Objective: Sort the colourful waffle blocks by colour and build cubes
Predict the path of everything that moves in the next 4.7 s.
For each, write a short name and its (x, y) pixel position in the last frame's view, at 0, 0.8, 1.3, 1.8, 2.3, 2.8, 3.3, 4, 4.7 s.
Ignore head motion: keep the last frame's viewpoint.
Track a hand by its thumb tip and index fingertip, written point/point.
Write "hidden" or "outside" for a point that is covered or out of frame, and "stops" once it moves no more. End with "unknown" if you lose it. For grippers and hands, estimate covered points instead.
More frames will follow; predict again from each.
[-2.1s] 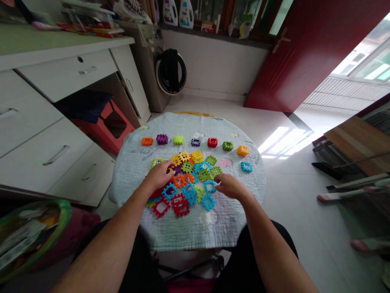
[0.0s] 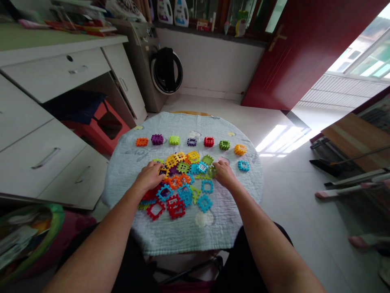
green square waffle block: hidden hidden (227, 176) (227, 176) (227, 177) (226, 177) (222, 168) (208, 172) (185, 161)
green square waffle block: (211, 171) (216, 176) (236, 168) (228, 174) (227, 174) (226, 175) (222, 167) (208, 170) (185, 159)
right hand: (215, 175)/(213, 167) (215, 184)/(215, 172) (236, 173)/(233, 163) (229, 182)/(226, 168) (228, 183)/(226, 169) (228, 183)/(227, 171) (222, 174)/(223, 168) (214, 174)/(205, 170) (187, 167)/(186, 156)

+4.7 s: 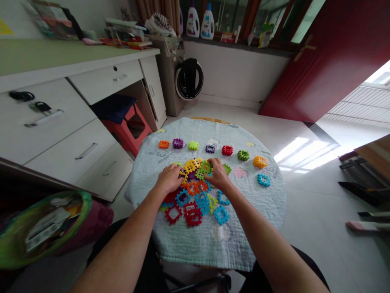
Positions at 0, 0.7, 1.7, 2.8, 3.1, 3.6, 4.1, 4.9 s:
green square waffle block: (206, 168) (221, 149) (244, 153) stops
green square waffle block: (206, 167) (221, 147) (244, 152) stops
green square waffle block: (226, 169) (226, 169) (226, 169) (226, 169) (226, 169) (224, 168) (235, 177) (237, 178)
left hand: (182, 178)/(182, 171) (182, 177)/(181, 169) (182, 177)/(181, 170) (182, 179)/(182, 171) (184, 180)/(184, 173) (184, 180)/(187, 173) (181, 177)/(185, 172) (172, 172)/(177, 162)
right hand: (206, 174)/(206, 163) (220, 155)/(221, 145) (246, 158)/(246, 150) (241, 180)/(237, 173) (229, 205)/(226, 194) (231, 181)/(223, 172) (238, 180)/(235, 178) (226, 185)/(220, 180)

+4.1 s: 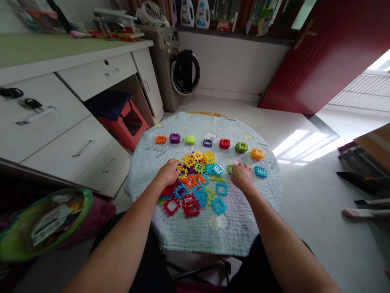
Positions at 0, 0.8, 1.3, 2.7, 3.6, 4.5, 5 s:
blue open-frame waffle block: (222, 189) (222, 189) (222, 189) (230, 183) (224, 188) (222, 190) (268, 166)
left hand: (178, 171)/(182, 165) (169, 166)/(174, 156) (173, 166)/(176, 153) (188, 177)/(193, 172) (196, 209)/(200, 196) (192, 181)/(197, 180) (197, 182)/(199, 179)
right hand: (235, 172)/(232, 170) (223, 177)/(217, 173) (215, 177)/(212, 176) (236, 184)/(231, 177) (226, 194)/(223, 181) (223, 198)/(222, 188) (266, 173)/(268, 162)

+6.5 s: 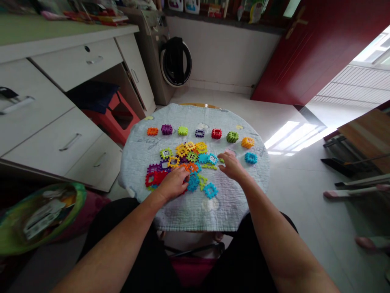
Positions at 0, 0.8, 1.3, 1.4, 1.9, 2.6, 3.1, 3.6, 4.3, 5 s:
blue waffle block with white centre: (213, 160) (214, 171) (208, 191) (209, 191) (208, 192) (253, 153) stops
blue square waffle block: (210, 190) (210, 190) (210, 194) (209, 194) (208, 195) (252, 156) stops
left hand: (186, 183)/(187, 184) (194, 185)/(192, 171) (192, 182)/(193, 172) (192, 181)/(193, 172) (192, 181)/(194, 171) (194, 177)/(194, 168) (192, 177)/(194, 169) (191, 184)/(190, 166) (183, 167)/(187, 157) (185, 179)/(188, 179)
right hand: (220, 166)/(217, 158) (216, 178)/(208, 165) (214, 197)/(203, 186) (214, 197)/(204, 186) (213, 196)/(205, 188) (254, 159)/(253, 148) (251, 162)/(250, 151) (246, 159)/(247, 146) (199, 185)/(191, 176) (208, 180)/(203, 178)

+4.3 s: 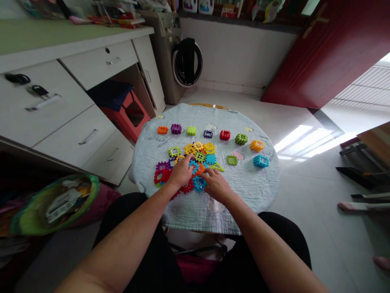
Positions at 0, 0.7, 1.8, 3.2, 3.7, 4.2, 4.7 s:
blue square waffle block: (199, 184) (199, 184) (217, 177) (217, 178) (217, 178) (217, 178) (268, 159)
left hand: (191, 166)/(196, 157) (193, 179)/(196, 179) (193, 171)/(196, 169) (187, 166)/(191, 162) stops
right hand: (206, 186)/(198, 176) (215, 182)/(211, 179) (224, 176)/(222, 171) (218, 187)/(215, 173) (218, 185)/(216, 174) (218, 186)/(216, 176) (265, 164)/(266, 154)

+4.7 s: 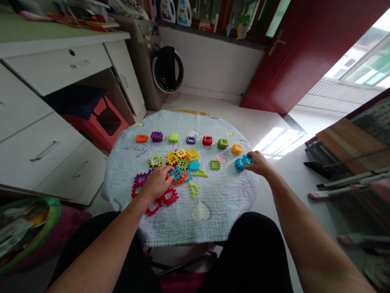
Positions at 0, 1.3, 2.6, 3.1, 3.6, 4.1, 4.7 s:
blue open-frame waffle block: (177, 173) (177, 173) (187, 175) (187, 175) stops
lime triangular waffle block: (200, 173) (200, 173) (200, 173) hidden hidden hidden (202, 184)
left hand: (172, 176)/(175, 172) (172, 176)/(176, 172) (184, 177)/(182, 166) (189, 186)/(189, 182) (188, 182)/(191, 177) (182, 168)/(183, 168) (190, 176)/(190, 175)
right hand: (245, 166)/(246, 157) (238, 163)/(240, 151) (206, 198)/(202, 190) (202, 184)/(199, 180) (202, 185)/(196, 178) (201, 185)/(194, 178) (200, 190)/(203, 179)

